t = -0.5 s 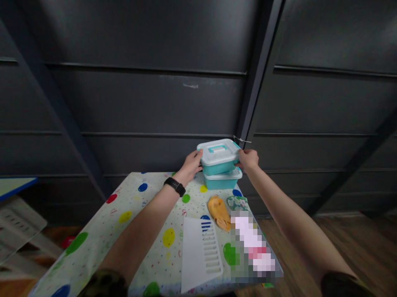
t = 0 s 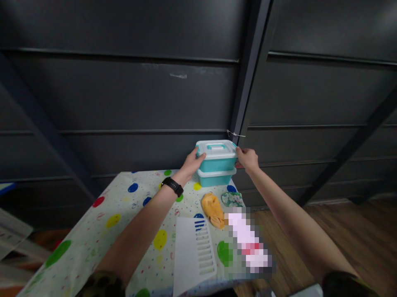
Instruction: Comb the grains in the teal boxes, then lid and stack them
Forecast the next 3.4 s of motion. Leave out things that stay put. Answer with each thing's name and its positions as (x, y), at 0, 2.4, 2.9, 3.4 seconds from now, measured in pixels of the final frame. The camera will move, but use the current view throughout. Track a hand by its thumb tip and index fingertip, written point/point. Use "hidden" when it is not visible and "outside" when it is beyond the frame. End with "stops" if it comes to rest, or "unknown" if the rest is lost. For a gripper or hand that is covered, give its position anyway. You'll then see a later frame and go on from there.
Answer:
white slotted plastic comb: (194, 251) (210, 181) (219, 183) (205, 186)
right hand: (236, 148)/(236, 153) (223, 177)/(226, 181) (225, 174)/(232, 182) (221, 177)/(225, 176)

